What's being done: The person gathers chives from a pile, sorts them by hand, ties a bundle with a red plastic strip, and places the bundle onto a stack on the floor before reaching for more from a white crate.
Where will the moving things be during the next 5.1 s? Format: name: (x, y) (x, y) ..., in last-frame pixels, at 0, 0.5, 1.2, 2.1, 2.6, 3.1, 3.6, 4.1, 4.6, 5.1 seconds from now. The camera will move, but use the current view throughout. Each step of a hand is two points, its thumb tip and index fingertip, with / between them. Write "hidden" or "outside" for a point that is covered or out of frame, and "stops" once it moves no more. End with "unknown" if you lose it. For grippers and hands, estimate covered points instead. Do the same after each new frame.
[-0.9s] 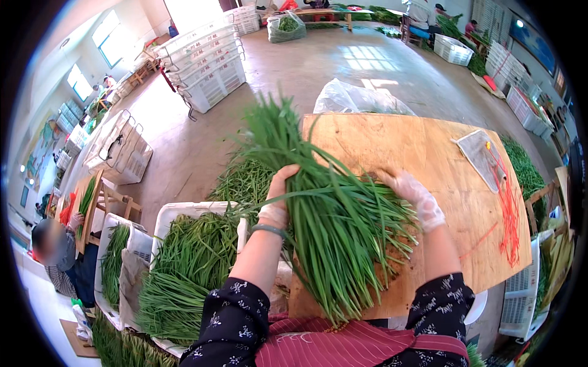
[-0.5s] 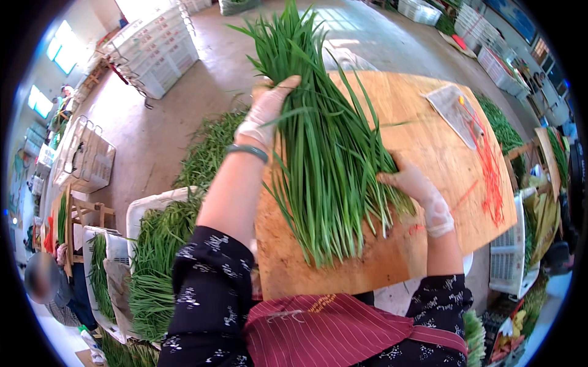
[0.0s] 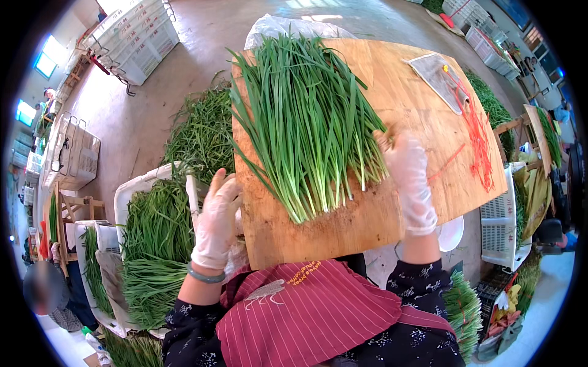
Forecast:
bunch of green chives: (303, 124) (272, 123) (282, 123) (295, 128) (287, 126) (295, 150) (297, 149) (295, 152) (289, 155) (301, 145)
left hand: (225, 182)/(225, 171) (283, 156)/(272, 137) (279, 159)/(269, 141) (265, 181)/(242, 154) (300, 164)/(256, 139) (264, 191)/(227, 167) (283, 185)/(232, 160) (258, 195)/(231, 175) (263, 183)/(221, 163) (320, 193)/(272, 142)
right hand: (368, 136)/(390, 116) (290, 194)/(288, 165) (328, 167)/(330, 167) (352, 152)/(351, 142) (308, 172)/(323, 131) (351, 196)/(359, 171) (340, 199)/(348, 194) (334, 3)/outside (327, 189)/(332, 173) (334, 245)/(337, 241)

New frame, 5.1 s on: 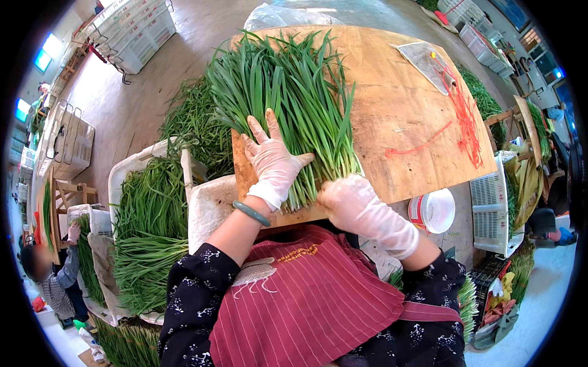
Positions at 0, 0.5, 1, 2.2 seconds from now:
bunch of green chives: (292, 115) (285, 118) (265, 123) (287, 69)
left hand: (310, 158)/(266, 109) (283, 147)/(229, 125) (252, 125)/(250, 118) (290, 111)/(279, 85)
right hand: (326, 204)/(329, 201) (340, 81)/(363, 79) (271, 137)/(270, 133) (289, 117)/(292, 91)

